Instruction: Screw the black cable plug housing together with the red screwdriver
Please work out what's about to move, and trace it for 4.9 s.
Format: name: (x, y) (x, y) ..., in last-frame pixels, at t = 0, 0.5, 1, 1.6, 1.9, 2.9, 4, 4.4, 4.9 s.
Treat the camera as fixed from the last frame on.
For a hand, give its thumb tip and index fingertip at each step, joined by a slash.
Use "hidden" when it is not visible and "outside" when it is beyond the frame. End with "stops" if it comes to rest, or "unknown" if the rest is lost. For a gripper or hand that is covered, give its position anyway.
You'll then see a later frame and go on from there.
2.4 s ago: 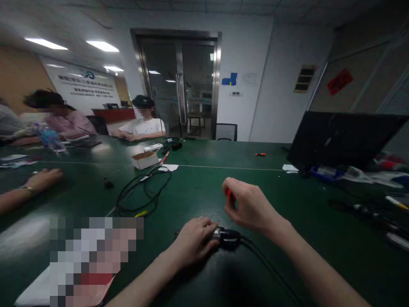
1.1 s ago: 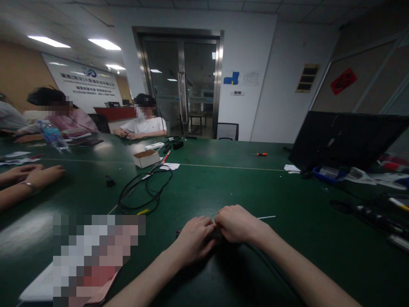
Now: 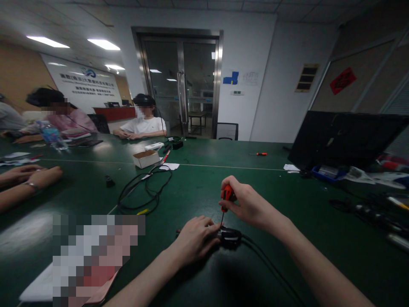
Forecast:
red-handled screwdriver: (226, 203) (225, 203) (226, 203) (226, 205) (225, 205) (221, 224) (236, 243) (283, 276) (359, 280)
black and silver cable plug housing: (222, 236) (222, 236) (221, 236) (222, 236) (222, 236) (216, 233) (224, 246) (253, 268) (332, 271)
left hand: (218, 241)/(223, 228) (218, 241)/(223, 228) (218, 241)/(223, 230) (218, 241)/(223, 230) (218, 240)/(223, 229) (215, 240)/(216, 234) (225, 260)/(222, 243) (216, 229)/(222, 224) (212, 224)/(218, 217)
right hand: (222, 203)/(222, 193) (222, 204)/(222, 192) (226, 205)/(221, 194) (227, 209)/(221, 195) (220, 207)/(222, 196) (220, 226)/(221, 229) (234, 259)/(233, 245) (272, 285)/(268, 276) unknown

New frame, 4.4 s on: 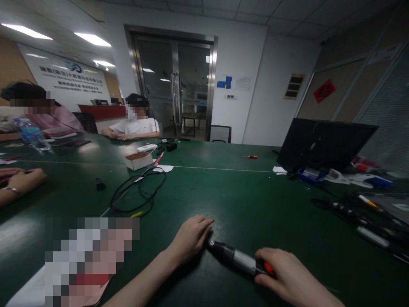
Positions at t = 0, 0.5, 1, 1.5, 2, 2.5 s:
red-handled screwdriver: (270, 269) (334, 267) (389, 266) (235, 226) (224, 243) (226, 239)
black and silver cable plug housing: (243, 261) (311, 260) (359, 260) stops
left hand: (209, 228)/(216, 223) (206, 225)/(212, 218) (206, 223)/(210, 228) (200, 226)/(208, 229) (215, 237)/(212, 231) (219, 235)/(213, 229)

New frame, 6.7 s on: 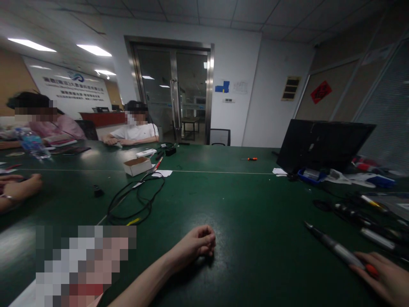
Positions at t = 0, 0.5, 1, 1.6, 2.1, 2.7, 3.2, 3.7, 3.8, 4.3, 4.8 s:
red-handled screwdriver: hidden (272, 250) (215, 248) (227, 244) (225, 241) (222, 205) (213, 215) (210, 216) (211, 216) (210, 218) (209, 219)
black and silver cable plug housing: hidden (255, 244) (202, 243) (205, 246) (206, 242) (209, 243) stops
left hand: (218, 237)/(212, 239) (223, 243)/(216, 241) (202, 258)/(208, 241) (200, 253)/(204, 242) (205, 248)/(206, 242) (206, 248)/(209, 242) (208, 246)/(211, 245) (209, 243)/(205, 254) (208, 242)/(205, 253) (208, 241)/(206, 250) (202, 253)/(208, 249)

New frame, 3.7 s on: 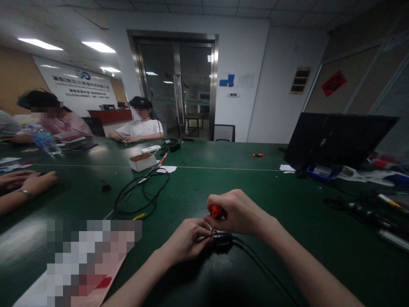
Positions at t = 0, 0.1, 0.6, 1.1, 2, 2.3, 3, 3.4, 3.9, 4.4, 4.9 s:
left hand: (213, 240)/(210, 250) (213, 239)/(210, 250) (213, 238)/(211, 247) (207, 249)/(213, 246) (210, 242)/(215, 243) (210, 242)/(215, 239) stops
right hand: (207, 219)/(212, 216) (208, 219)/(212, 216) (204, 223)/(209, 213) (209, 221)/(209, 214) (218, 221)/(213, 216) (208, 221)/(214, 212) (212, 217)/(216, 213) (213, 215)/(212, 209) (216, 216)/(211, 213) stops

